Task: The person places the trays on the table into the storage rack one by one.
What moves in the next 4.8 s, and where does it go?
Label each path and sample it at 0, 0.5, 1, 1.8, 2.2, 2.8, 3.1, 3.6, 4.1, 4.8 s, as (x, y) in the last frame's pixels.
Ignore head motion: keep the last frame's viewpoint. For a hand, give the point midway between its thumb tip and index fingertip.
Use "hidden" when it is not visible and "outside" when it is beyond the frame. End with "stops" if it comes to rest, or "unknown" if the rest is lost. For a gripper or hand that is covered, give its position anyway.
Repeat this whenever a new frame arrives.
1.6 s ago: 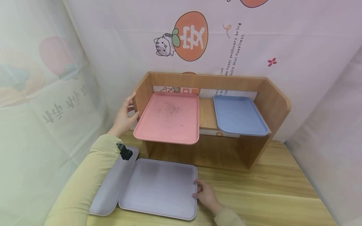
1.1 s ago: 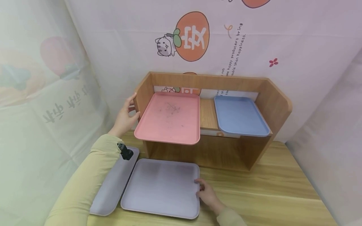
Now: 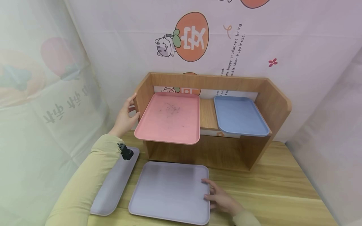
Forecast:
purple plastic tray: (171, 191) (180, 192) (185, 192) (193, 185) (197, 179) (201, 173) (202, 174) (201, 171) (196, 167) (189, 165)
right hand: (207, 188) (214, 189) (219, 189) (228, 186) (231, 183) (233, 180) (233, 182) (230, 182) (219, 182) (203, 186)

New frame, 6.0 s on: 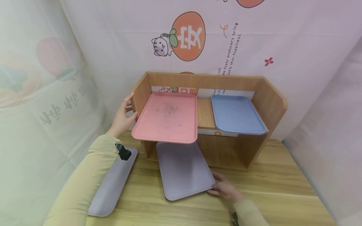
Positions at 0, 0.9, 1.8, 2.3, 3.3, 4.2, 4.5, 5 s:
purple plastic tray: (183, 166) (172, 163) (169, 156) stops
right hand: (215, 180) (198, 182) (194, 177) (194, 171) (217, 175) (288, 109) (283, 106) (284, 106)

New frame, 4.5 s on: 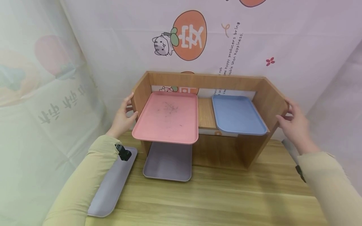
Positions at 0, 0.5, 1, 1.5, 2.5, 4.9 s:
purple plastic tray: (109, 181) (109, 181) (109, 181) (109, 181) (109, 178) (116, 177)
left hand: (139, 103) (137, 104) (120, 138) (104, 171) (100, 183) (99, 181)

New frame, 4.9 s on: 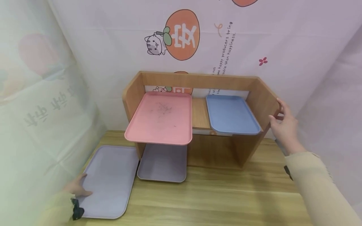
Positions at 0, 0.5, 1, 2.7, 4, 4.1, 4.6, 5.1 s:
purple plastic tray: (107, 180) (107, 178) (107, 176) (101, 175) (163, 190) (171, 191) (207, 189) (218, 187)

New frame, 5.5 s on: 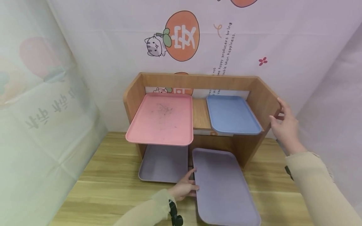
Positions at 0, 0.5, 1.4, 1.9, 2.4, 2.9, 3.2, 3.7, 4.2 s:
purple plastic tray: (222, 184) (223, 176) (221, 171) (221, 171) (222, 171) (222, 171) (221, 168) (220, 162) hidden
left hand: (201, 177) (203, 172) (200, 168) (201, 175) (202, 186) (202, 186) (201, 183) (200, 178) unknown

